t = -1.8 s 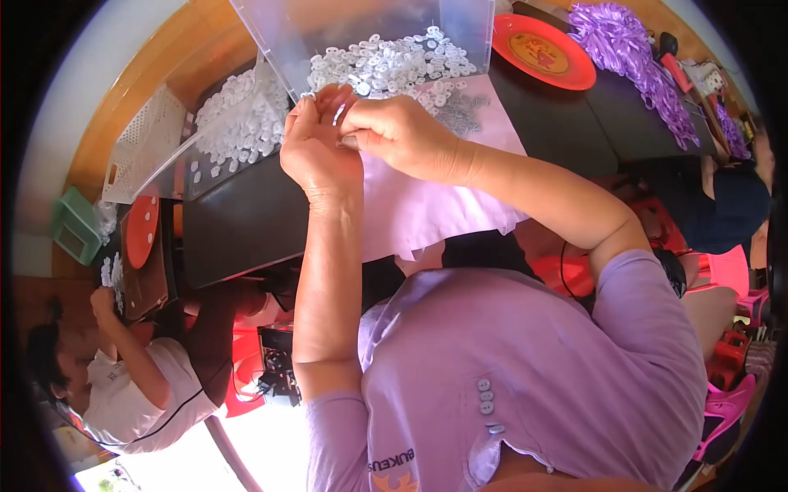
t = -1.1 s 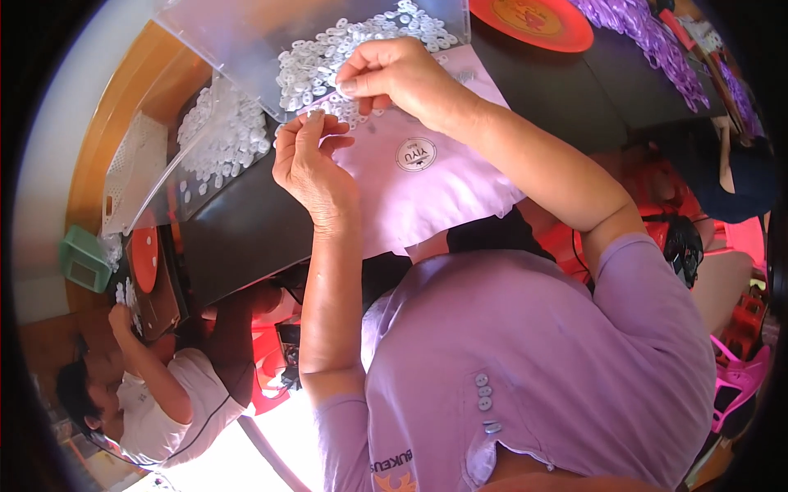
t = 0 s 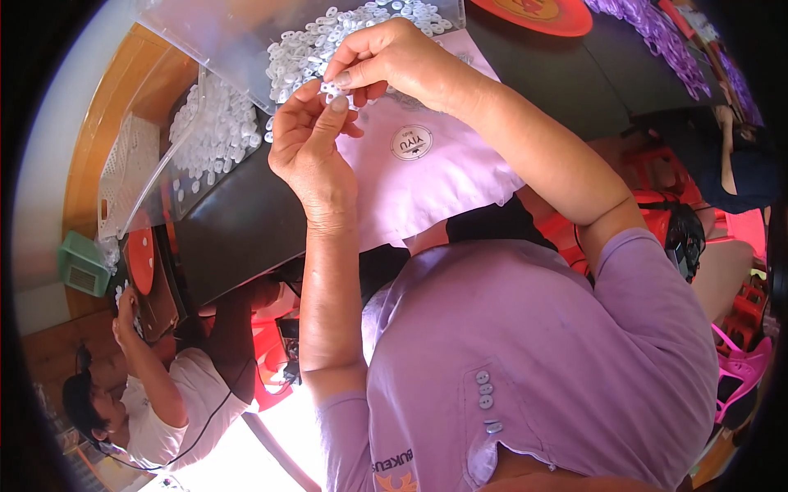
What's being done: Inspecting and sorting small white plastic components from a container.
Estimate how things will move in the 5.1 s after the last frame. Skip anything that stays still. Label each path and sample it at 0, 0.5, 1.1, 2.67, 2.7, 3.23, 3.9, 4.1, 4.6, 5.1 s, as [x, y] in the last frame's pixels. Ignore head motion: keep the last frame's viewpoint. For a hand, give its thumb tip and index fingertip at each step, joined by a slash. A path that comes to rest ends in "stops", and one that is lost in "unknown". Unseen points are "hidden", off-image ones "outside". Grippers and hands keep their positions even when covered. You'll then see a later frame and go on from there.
small white oval plastic base piece: [336, 98] [348, 104] [344, 103] [335, 122] [332, 121] hidden hidden hidden hidden hidden
small white oval plastic cover piece: [330, 87] [343, 96] [341, 99] [335, 119] [333, 119] hidden hidden hidden hidden hidden
left hand: [337, 98]/[324, 90] [353, 104]/[332, 91] [345, 106]/[327, 92] [358, 111]/[326, 108] [357, 111]/[325, 108] [133, 93]/[115, 103] [347, 119]/[342, 117] [339, 121]/[336, 119] [349, 130]/[345, 132] [329, 122]/[329, 123]
right hand: [338, 78]/[332, 80] [344, 88]/[330, 74] [336, 94]/[354, 103] [334, 110]/[350, 130] [333, 111]/[348, 132] [354, 33]/[364, 53] [344, 36]/[356, 56] [343, 44]/[356, 61] [342, 48]/[357, 64] [334, 99]/[360, 101]

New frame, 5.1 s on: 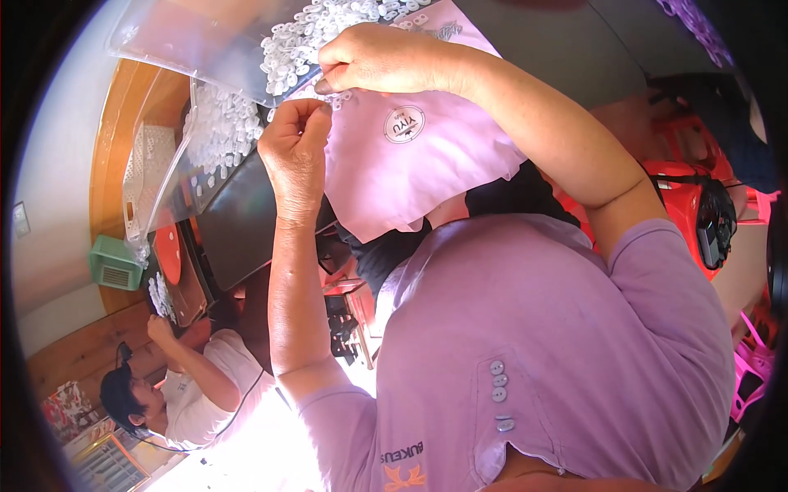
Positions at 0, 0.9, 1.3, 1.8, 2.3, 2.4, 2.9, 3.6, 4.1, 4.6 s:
left hand: [321, 109]/[323, 110] [303, 105]/[318, 105] [286, 105]/[300, 110] [303, 143]/[298, 143] [322, 115]/[314, 111] [326, 110]/[321, 107] [327, 105]/[319, 109] [302, 103]/[310, 102] [307, 100]/[316, 102] [312, 102]/[317, 102]
right hand: [320, 88]/[348, 85] [309, 87]/[321, 87] [307, 102]/[311, 93] [335, 133]/[337, 126] [343, 112]/[341, 107] [341, 109]/[342, 103] [334, 105]/[338, 103] [313, 83]/[317, 87] [322, 84]/[320, 79] [323, 87]/[321, 83]

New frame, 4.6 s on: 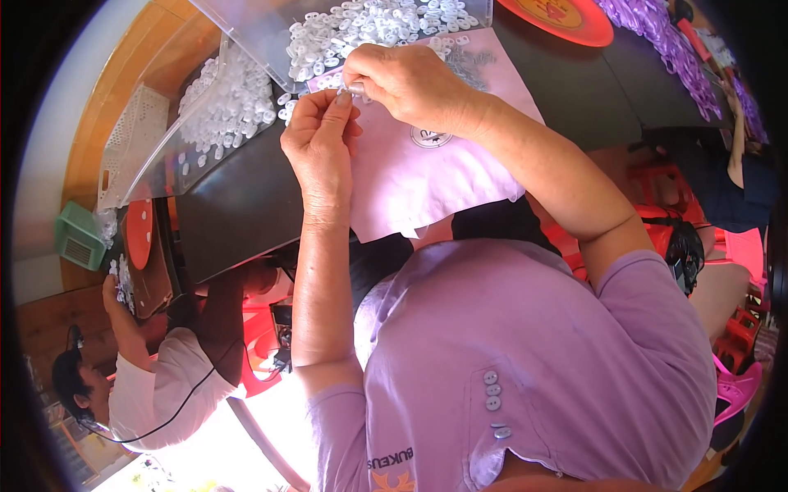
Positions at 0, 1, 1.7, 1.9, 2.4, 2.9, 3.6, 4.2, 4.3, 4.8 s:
small white oval plastic base piece: [343, 90] [343, 93] [343, 96] [342, 96] [335, 92] [343, 89] [326, 144] [300, 144] [285, 142] [310, 115]
left hand: [343, 94]/[346, 96] [342, 96]/[346, 99] [343, 99]/[346, 102] [343, 99]/[346, 104] [329, 95]/[340, 98] [343, 93]/[345, 90] [318, 150]/[325, 147] [294, 150]/[301, 147] [283, 149]/[287, 145] [309, 117]/[314, 119]
right hand: [359, 81]/[359, 77] [359, 84]/[356, 78] [359, 88]/[356, 83] [355, 91]/[353, 84] [359, 73]/[359, 67] [357, 78]/[359, 72] [349, 91]/[345, 90] [364, 111]/[357, 105] stops

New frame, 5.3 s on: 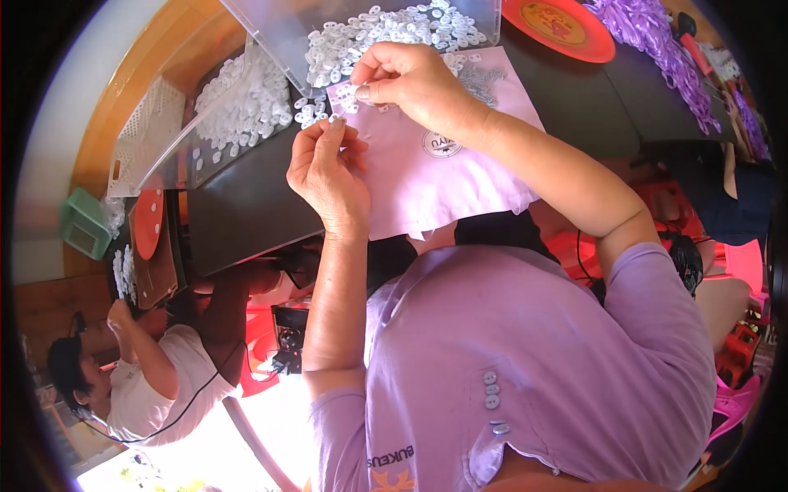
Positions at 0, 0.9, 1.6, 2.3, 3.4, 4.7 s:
small white oval plastic base piece: [336, 118] [349, 118] [361, 123] [361, 132] [138, 97] hidden
small white oval plastic cover piece: [355, 91] [347, 109] [359, 120] [360, 129] [138, 97] hidden
left hand: [334, 123]/[335, 124] [344, 120]/[344, 117] [376, 126]/[351, 111] [384, 133]/[353, 120] [161, 85]/[147, 95] [382, 111]/[375, 111]
right hand: [358, 93]/[358, 88] [355, 108]/[350, 103] [360, 119]/[370, 126] [361, 121]/[373, 137] [391, 51]/[394, 65] [494, 110]/[494, 105]

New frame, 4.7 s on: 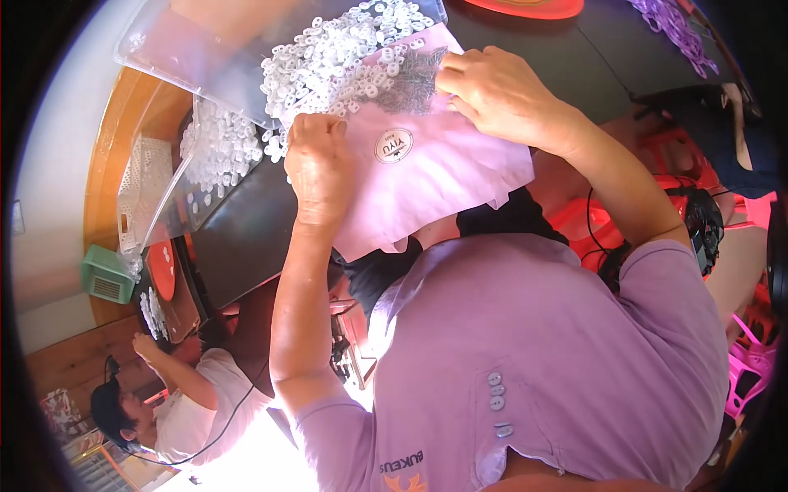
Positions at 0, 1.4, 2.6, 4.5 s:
left hand: [342, 127]/[334, 128] [336, 129]/[328, 121] [311, 127]/[317, 130] [317, 135]/[322, 137]
right hand: [453, 99]/[451, 93] [326, 86]/[323, 88] [317, 117]/[317, 115] [329, 120]/[328, 114]

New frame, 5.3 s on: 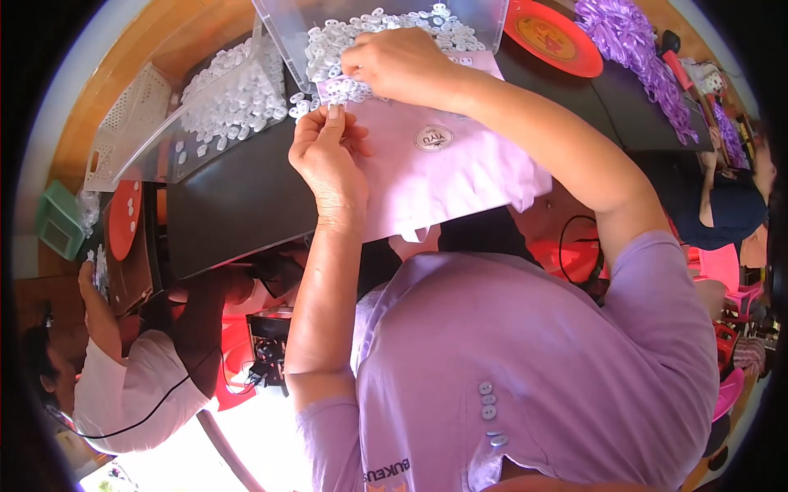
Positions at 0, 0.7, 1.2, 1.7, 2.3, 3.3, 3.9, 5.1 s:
small white oval plastic base piece: [334, 107] [335, 106] [336, 105] [344, 109] [337, 112] [312, 74] [347, 94] [356, 99]
small white oval plastic cover piece: hidden hidden hidden [365, 79] [361, 95] hidden [366, 76] [356, 94]
left hand: [339, 109]/[342, 112] [337, 108]/[340, 111] [336, 108]/[337, 110] [343, 111]/[342, 113] [334, 117]/[339, 117] [310, 81]/[323, 76] [343, 96]/[343, 99] [352, 103]/[358, 105]
right hand: [357, 71]/[357, 70] [355, 81]/[356, 80] [355, 78]/[346, 72] [372, 78]/[362, 72] [369, 92]/[350, 83] [361, 117]/[343, 111] [370, 77]/[362, 75] [363, 88]/[364, 90]

